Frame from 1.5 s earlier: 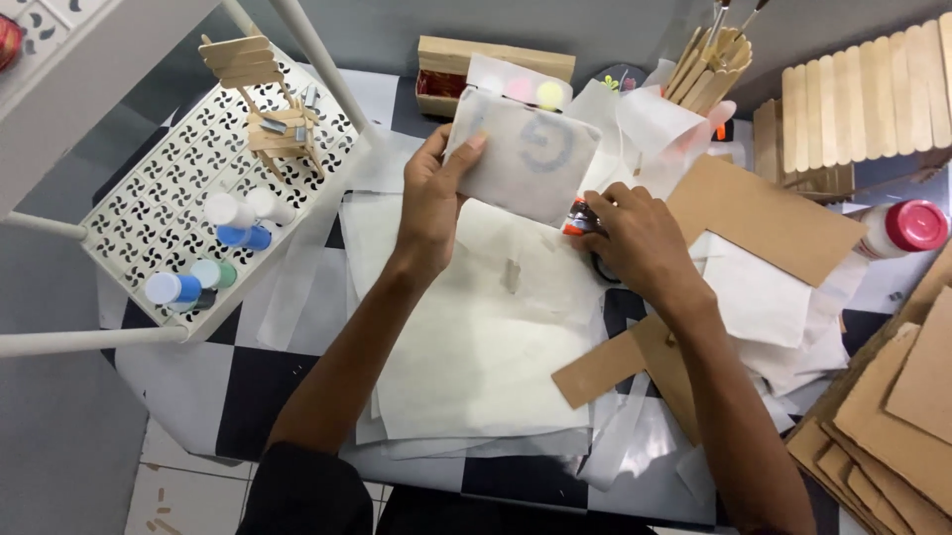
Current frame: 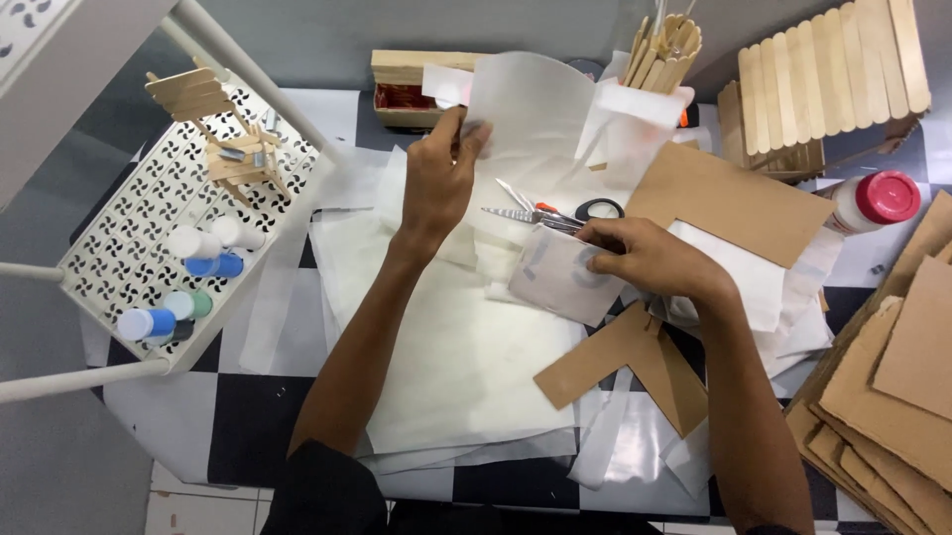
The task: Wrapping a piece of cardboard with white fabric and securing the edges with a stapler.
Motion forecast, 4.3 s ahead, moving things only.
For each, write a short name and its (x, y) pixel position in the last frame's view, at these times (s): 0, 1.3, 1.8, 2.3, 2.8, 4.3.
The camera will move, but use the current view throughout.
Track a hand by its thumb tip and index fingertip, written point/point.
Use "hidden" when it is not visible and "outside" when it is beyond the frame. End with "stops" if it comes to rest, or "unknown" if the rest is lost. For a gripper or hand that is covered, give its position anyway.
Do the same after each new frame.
fabric-covered cardboard square with blue print: (568, 275) (555, 218) (500, 236) (505, 247) (485, 229) (484, 230)
rectangular white fabric offcut: (528, 126) (513, 258) (505, 279) (510, 278) (498, 268) (503, 268)
left hand: (483, 124)/(478, 121) (471, 215)/(478, 214) (471, 237)/(481, 226) (478, 254)/(482, 245) (448, 229)/(458, 232) (465, 241)/(464, 218)
right hand: (593, 267)/(575, 254) (594, 242)/(592, 213) (528, 252)/(534, 225) (531, 248)/(536, 228) (523, 262)/(531, 230) (522, 258)/(538, 247)

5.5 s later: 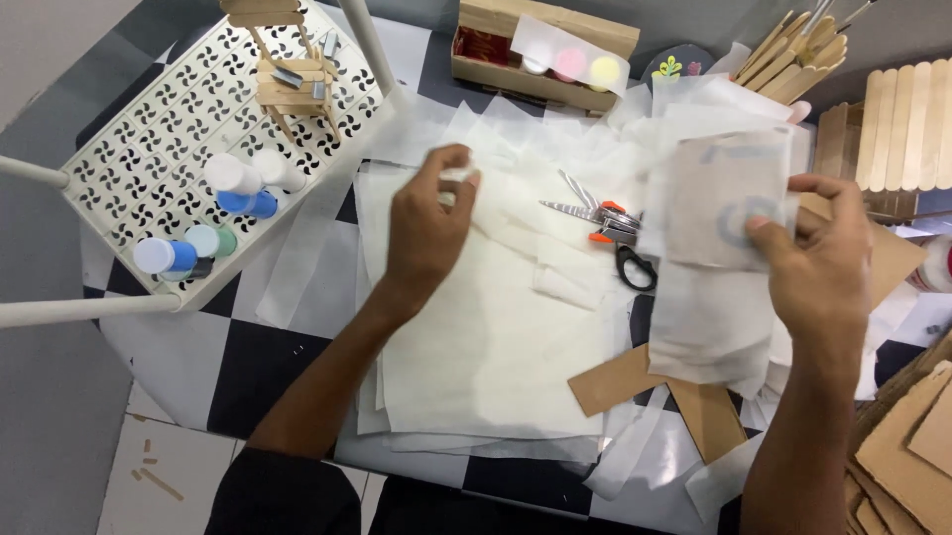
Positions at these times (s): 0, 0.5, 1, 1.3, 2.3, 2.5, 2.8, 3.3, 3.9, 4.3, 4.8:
fabric-covered cardboard square with blue print: (727, 201) (745, 192) (753, 185) (789, 187) (632, 198) (690, 188) (726, 191) (795, 199) stops
rectangular white fabric offcut: (717, 245) (731, 245) (730, 242) (740, 255) (594, 256) (593, 227) hidden hidden hidden hidden hidden
wide white fabric scrap: (506, 186) (491, 174) (489, 162) (487, 162) (495, 176) (495, 176) (528, 202) (575, 308) stops
notched brown cardboard sheet: (834, 237) (834, 237) (834, 237) (834, 237) (834, 237) (834, 237) (834, 237) (945, 277) outside stops
left hand: (476, 174)/(470, 156) (464, 178)/(451, 133) (438, 155)/(412, 111) (474, 188)/(472, 128) (626, 266)/(658, 245) (665, 331)/(697, 306) (629, 302)/(644, 262) (617, 216)/(638, 210) (613, 187)/(641, 164) (639, 206)/(667, 148) (663, 261)/(662, 291)
right hand: (755, 221)/(788, 190) (774, 213)/(798, 195) (788, 204)/(804, 195) (820, 205)/(843, 195) (658, 220)/(666, 227) (726, 199)/(728, 198) (767, 193)/(760, 201) (846, 202)/(834, 215) (854, 197)/(842, 212) stops

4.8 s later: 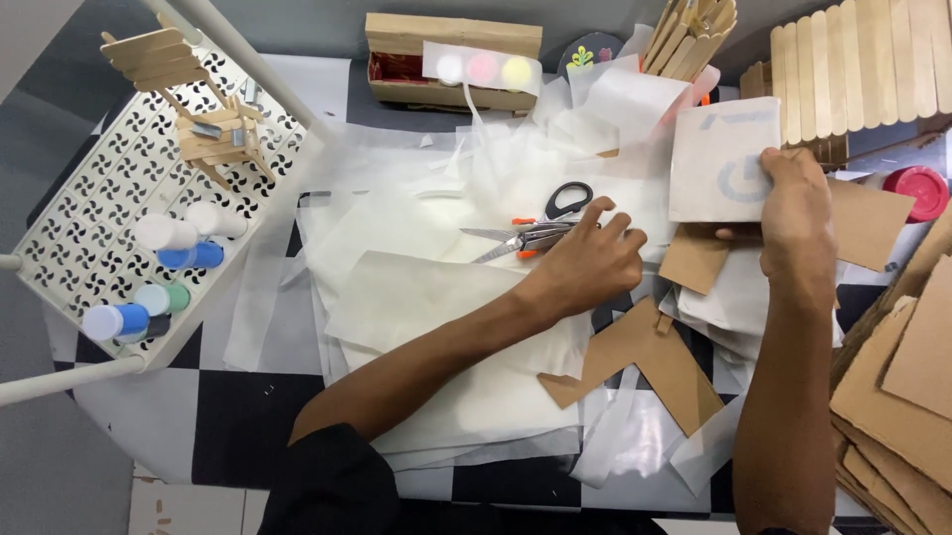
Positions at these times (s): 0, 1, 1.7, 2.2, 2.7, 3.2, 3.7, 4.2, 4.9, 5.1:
fabric-covered cardboard square with blue print: (723, 160) (745, 151) (746, 148) (782, 132) (749, 166) (858, 116) (702, 158) (754, 132) (869, 107) (887, 133)
wide white fabric scrap: (439, 309) (439, 309) (439, 309) (439, 309) (439, 309) (439, 309) (439, 309) (468, 321) (665, 186) (691, 177)
long white fabric scrap: (625, 208) (613, 114) (494, 121) (487, 106) (463, 95) (671, 207) (607, 232) (607, 232) hidden hidden
left hand: (602, 246)/(607, 276) (551, 114)/(543, 136) (465, 55)/(458, 31) (473, 47)/(474, 23) (449, 54)/(442, 34) (683, 288)/(675, 252) (641, 280)/(697, 266) (453, 296)/(493, 289) (587, 131)/(598, 139) (639, 113)/(666, 100)
right hand: (770, 154)/(766, 171) (794, 147)/(784, 159) (797, 145)/(795, 157) (835, 140)/(832, 161) (785, 152)/(719, 133) (899, 141)/(872, 105) (746, 148)/(733, 172) (804, 135)/(802, 172) (937, 144)/(930, 103) outside

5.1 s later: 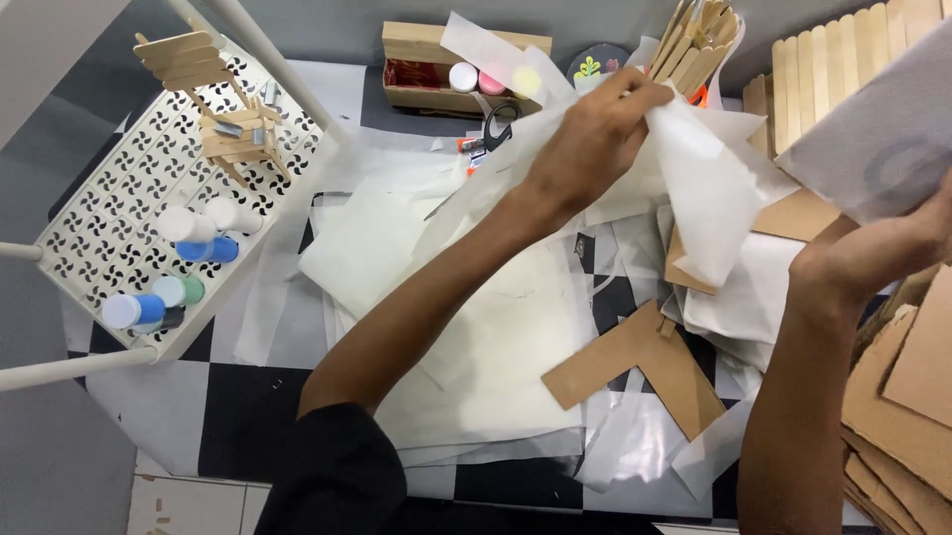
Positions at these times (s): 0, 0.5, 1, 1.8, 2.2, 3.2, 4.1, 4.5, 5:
fabric-covered cardboard square with blue print: (881, 137) (684, 161) (691, 158) (800, 124) (704, 148) (718, 141) (668, 163) (659, 151) (645, 162)
wide white fabric scrap: (692, 178) (593, 153) (588, 152) hidden hidden hidden hidden hidden hidden
ragged white fabric scrap: (369, 245) (369, 245) (369, 245) (369, 245) (369, 245) (519, 193) (581, 194) (534, 191) (534, 191)
left hand: (642, 117)/(668, 104) (600, 152)/(640, 76) (468, 155)/(488, 133) (710, 35)/outside (650, 193)/(659, 152) (546, 145)/(521, 39) (608, 138)/(615, 130) (705, 239)/(736, 164) (689, 295)/(700, 228)
right hand: outside (728, 154)/(723, 176) (737, 149)/(724, 162) (840, 149)/(828, 133) (741, 146)/(726, 174) (764, 146)/(743, 138) (707, 157)/(695, 180) (728, 160)/(706, 161) (757, 268)/(819, 245)

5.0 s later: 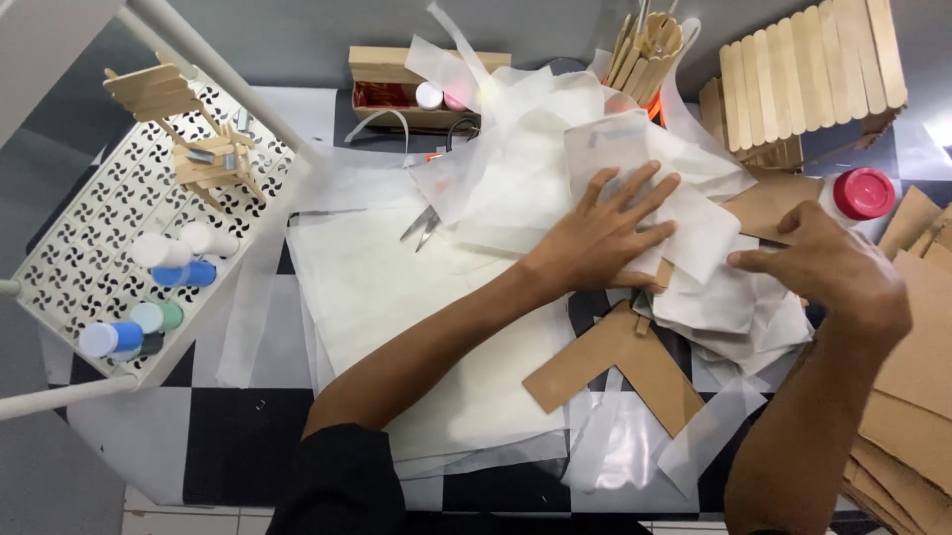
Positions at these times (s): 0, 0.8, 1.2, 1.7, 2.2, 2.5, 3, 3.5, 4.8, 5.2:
fabric-covered cardboard square with blue print: (610, 166) (584, 153) (582, 175) (577, 181) (616, 146) (545, 203) (565, 192) (564, 194) hidden (558, 228)
large white fabric sheet: (434, 330) (434, 330) (434, 330) (434, 330) (434, 330) (405, 339) (363, 341) (217, 392) (514, 174) (533, 162)
left hand: (661, 292)/(667, 227) (628, 264)/(630, 218) (509, 229)/(508, 205) (348, 242)/(339, 215) (322, 248)/(294, 226) (313, 252)/(294, 223) (261, 216)/(266, 211) (141, 236)/(156, 221) (544, 269)/(546, 285) (556, 290)/(560, 314)
right hand: (723, 262)/(780, 237) (754, 280)/(837, 217) (658, 235)/(661, 222) (583, 217)/(627, 143) (613, 180)/(639, 151) (567, 221)/(577, 209) (584, 201)/(594, 192) (580, 207)/(589, 199) (559, 215)/(546, 231) (581, 218)/(538, 183)

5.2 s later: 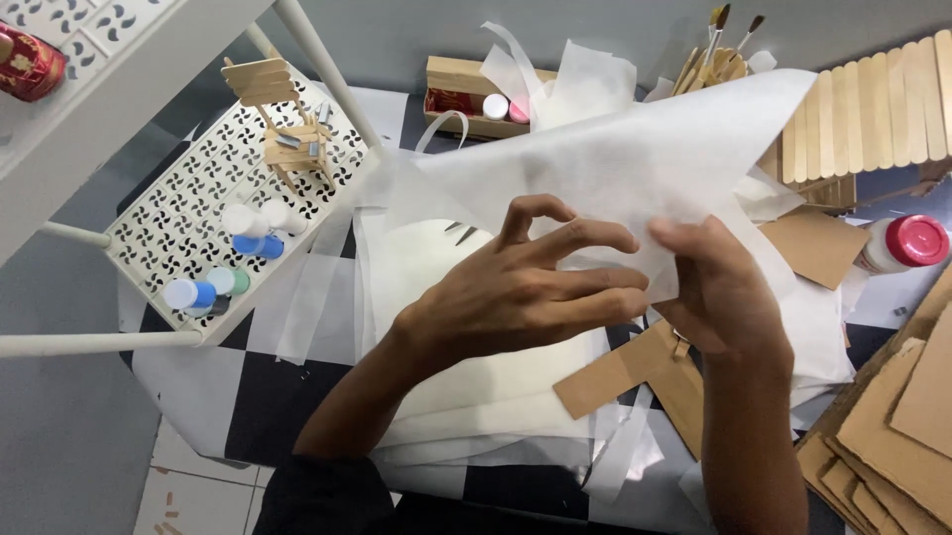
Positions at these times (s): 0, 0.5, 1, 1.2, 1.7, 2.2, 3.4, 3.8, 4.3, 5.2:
fabric-covered cardboard square with blue print: (632, 230) (561, 243) (536, 259) (523, 253) (513, 252) (517, 259) (524, 265) (526, 252) (525, 248) (527, 259)
large white fabric sheet: (610, 171) (643, 144) (557, 183) (549, 186) (564, 187) (570, 186) (577, 179) (582, 162) (565, 159) (545, 165)
left hand: (622, 288)/(626, 308) (494, 257)/(519, 233) (511, 269)/(510, 250) (499, 262)/(505, 243) (478, 254)/(500, 254) (477, 263)/(497, 262) (486, 275)/(497, 256) (474, 268)/(498, 255) (471, 263)/(495, 249) (488, 278)/(503, 261)
right hand: (651, 225)/(610, 191) (567, 254)/(563, 243) (550, 258)/(557, 242) (546, 266)/(565, 240) (543, 270)/(568, 236) (563, 279)/(582, 258) (573, 264)/(597, 247) (596, 265)/(613, 242) (594, 264)/(611, 238) (596, 258)/(602, 258)

